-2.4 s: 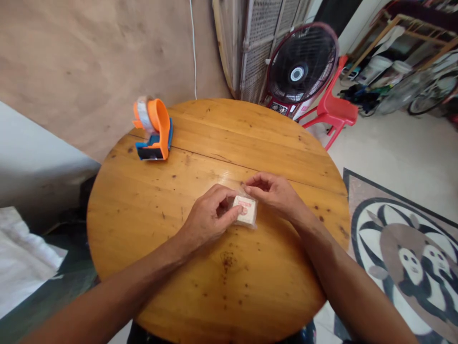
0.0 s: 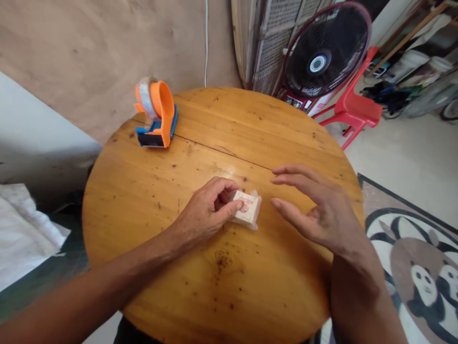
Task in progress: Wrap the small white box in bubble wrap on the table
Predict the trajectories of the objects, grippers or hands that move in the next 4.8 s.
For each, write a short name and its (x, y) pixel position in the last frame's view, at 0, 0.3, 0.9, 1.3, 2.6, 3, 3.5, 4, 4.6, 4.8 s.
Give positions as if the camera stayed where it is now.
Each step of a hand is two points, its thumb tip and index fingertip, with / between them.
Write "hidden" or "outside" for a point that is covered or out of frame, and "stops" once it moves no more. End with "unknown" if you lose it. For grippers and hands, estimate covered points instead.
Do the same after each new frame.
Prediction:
small white box in clear bubble wrap: (246, 208) (244, 209) (245, 198) (244, 200) (245, 198) (245, 201) (244, 200) (240, 203) stops
left hand: (241, 201)/(240, 192) (234, 225)/(241, 177) (238, 210)/(243, 172) (237, 220)/(243, 171) (230, 199)/(241, 194) (228, 204)/(239, 197) (224, 206)/(236, 196) (209, 205)/(232, 178) (219, 208)/(231, 204) (212, 193)/(225, 179)
right hand: (273, 203)/(268, 187) (251, 242)/(250, 184) (255, 211)/(251, 176) (251, 223)/(252, 175) (252, 211)/(256, 205) (256, 211)/(253, 203) (250, 216)/(249, 198) (254, 228)/(255, 197) (254, 215)/(255, 212) (281, 209)/(273, 189)

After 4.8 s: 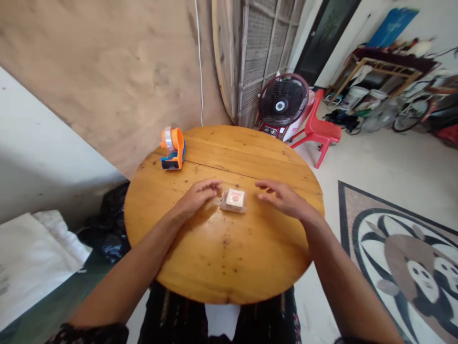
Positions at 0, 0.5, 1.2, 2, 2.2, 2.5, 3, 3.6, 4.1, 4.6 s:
left hand: (215, 192)/(223, 184) (218, 183)/(231, 180) (215, 184)/(226, 178) (226, 192)/(231, 183) (213, 184)/(220, 177) (185, 180)/(204, 177) (208, 190)/(208, 183) (226, 214)/(227, 182) (206, 188)/(206, 182) (222, 191)/(228, 183)

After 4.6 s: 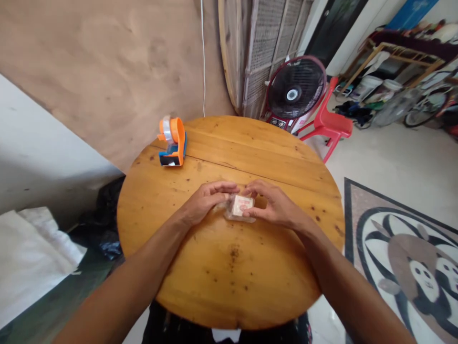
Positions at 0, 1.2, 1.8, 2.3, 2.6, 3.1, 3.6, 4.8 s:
left hand: (232, 196)/(238, 186) (236, 205)/(243, 195) (237, 206)/(244, 196) (238, 205)/(245, 196) (237, 207)/(243, 197) (237, 206)/(245, 196) (238, 206)/(244, 196) (238, 211)/(247, 201)
right hand: (245, 211)/(242, 197) (244, 198)/(244, 200) (244, 202)/(242, 200) (245, 197)/(244, 200) (244, 204)/(242, 199) (247, 197)/(245, 200) stops

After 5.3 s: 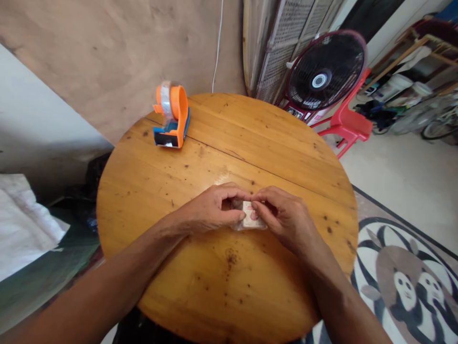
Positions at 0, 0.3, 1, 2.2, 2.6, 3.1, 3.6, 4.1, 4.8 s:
left hand: (243, 216)/(256, 203) (245, 216)/(257, 203) (247, 216)/(255, 203) (248, 214)/(256, 202) (257, 242)/(257, 204) (245, 228)/(254, 184) (246, 227)/(261, 184) (242, 227)/(258, 181) (243, 227)/(261, 183)
right hand: (256, 204)/(251, 207) (255, 213)/(248, 205) (261, 209)/(254, 207) (265, 215)/(258, 203) (264, 220)/(262, 216) (265, 220)/(256, 221) (265, 213)/(266, 217) (265, 222)/(255, 207) (266, 222)/(257, 213)

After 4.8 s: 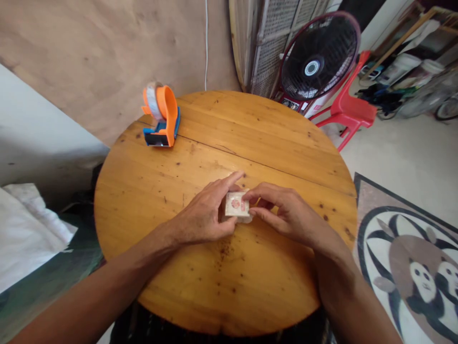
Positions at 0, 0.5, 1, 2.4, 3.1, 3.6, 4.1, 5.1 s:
left hand: (232, 218)/(245, 172) (232, 218)/(245, 173) (230, 217)/(246, 174) (231, 217)/(247, 173) (251, 220)/(245, 175) (251, 226)/(250, 190) (247, 226)/(251, 193) (246, 222)/(249, 196)
right hand: (254, 211)/(244, 203) (253, 210)/(241, 201) (253, 208)/(243, 201) (256, 205)/(247, 207) (247, 207)/(247, 206) (249, 199)/(251, 204) (263, 191)/(263, 198) (253, 194)/(256, 198)

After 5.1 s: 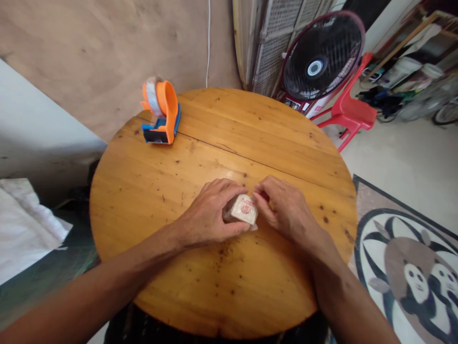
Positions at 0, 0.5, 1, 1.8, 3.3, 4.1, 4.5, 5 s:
left hand: (247, 223)/(250, 196) (245, 221)/(250, 196) (245, 223)/(249, 195) (244, 220)/(248, 186) (248, 224)/(257, 184) (248, 224)/(255, 183) (248, 225)/(253, 180) (246, 221)/(250, 181)
right hand: (254, 194)/(257, 199) (256, 190)/(259, 197) (254, 212)/(254, 191) (250, 192)/(251, 200) (253, 203)/(248, 202) (253, 202)/(249, 203) (262, 198)/(253, 196) (250, 202)/(249, 206)

